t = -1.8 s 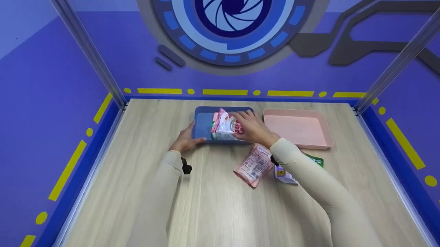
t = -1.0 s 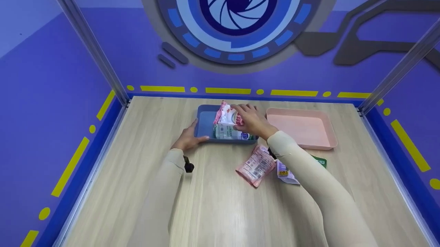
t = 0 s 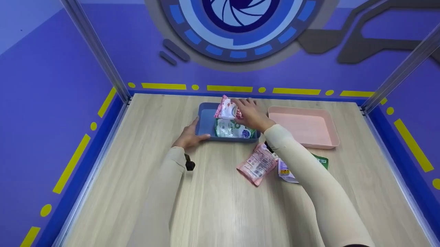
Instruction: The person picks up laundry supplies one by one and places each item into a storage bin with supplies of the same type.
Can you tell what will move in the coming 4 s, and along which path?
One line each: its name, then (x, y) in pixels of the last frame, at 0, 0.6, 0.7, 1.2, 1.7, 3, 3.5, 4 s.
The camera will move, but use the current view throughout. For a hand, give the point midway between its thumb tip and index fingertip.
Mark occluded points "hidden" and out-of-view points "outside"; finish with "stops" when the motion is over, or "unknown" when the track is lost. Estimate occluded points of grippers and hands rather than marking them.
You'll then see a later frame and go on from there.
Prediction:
right hand: (234, 112) (235, 111) (235, 111) (232, 112) (230, 114) (232, 120) (232, 122) (235, 124)

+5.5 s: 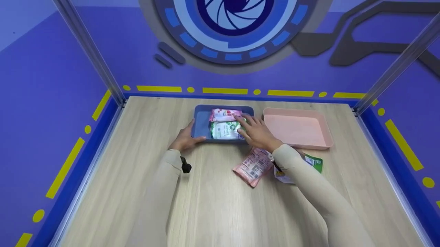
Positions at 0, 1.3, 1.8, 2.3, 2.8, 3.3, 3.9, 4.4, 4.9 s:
right hand: (238, 126) (242, 147) (245, 153) (246, 162) (248, 168) (251, 172) (252, 172) (254, 171) (254, 168)

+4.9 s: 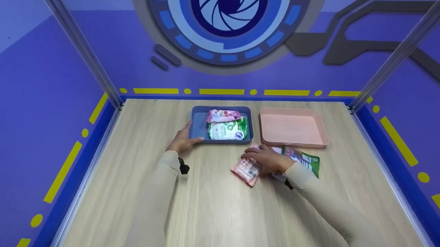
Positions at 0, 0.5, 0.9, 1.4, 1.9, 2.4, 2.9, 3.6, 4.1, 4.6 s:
salmon pink pouch with barcode label: (249, 167) (248, 168) (246, 167) (244, 165) (243, 164) (242, 163) (242, 161) (240, 156) (238, 151) (236, 144)
right hand: (252, 168) (252, 167) (250, 168) (249, 166) (247, 165) (247, 164) (247, 162) (246, 158) (244, 154) (241, 145)

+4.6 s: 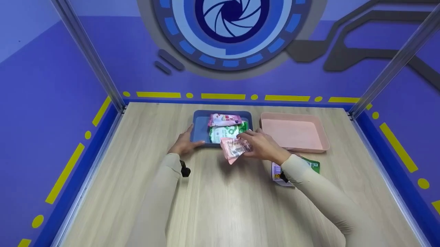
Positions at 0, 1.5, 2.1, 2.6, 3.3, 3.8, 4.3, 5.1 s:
salmon pink pouch with barcode label: (236, 148) (230, 130) (225, 123) (223, 121) (216, 121) (213, 122) (211, 123) (210, 127)
right hand: (242, 149) (236, 132) (231, 126) (229, 125) (222, 122) (219, 123) (216, 125) (215, 127)

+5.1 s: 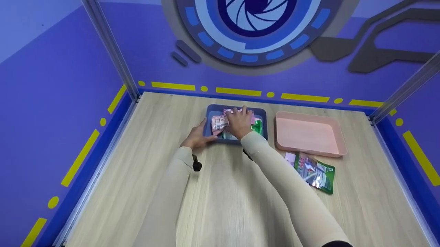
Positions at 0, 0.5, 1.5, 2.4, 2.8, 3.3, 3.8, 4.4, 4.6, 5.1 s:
right hand: (228, 123) (226, 123) (227, 124) (239, 129) (244, 131) (251, 135) (263, 142) (277, 153) (282, 157) (294, 164)

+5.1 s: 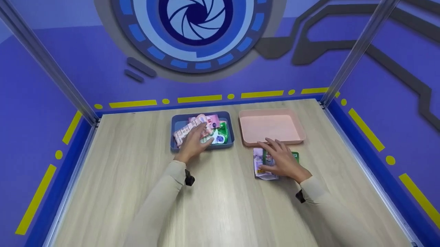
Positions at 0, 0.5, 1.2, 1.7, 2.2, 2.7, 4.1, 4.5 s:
left hand: (213, 133) (230, 135) (246, 134) (246, 134) (247, 135) stops
right hand: (261, 158) (269, 161) (280, 166) (283, 167) (286, 170) (290, 175) stops

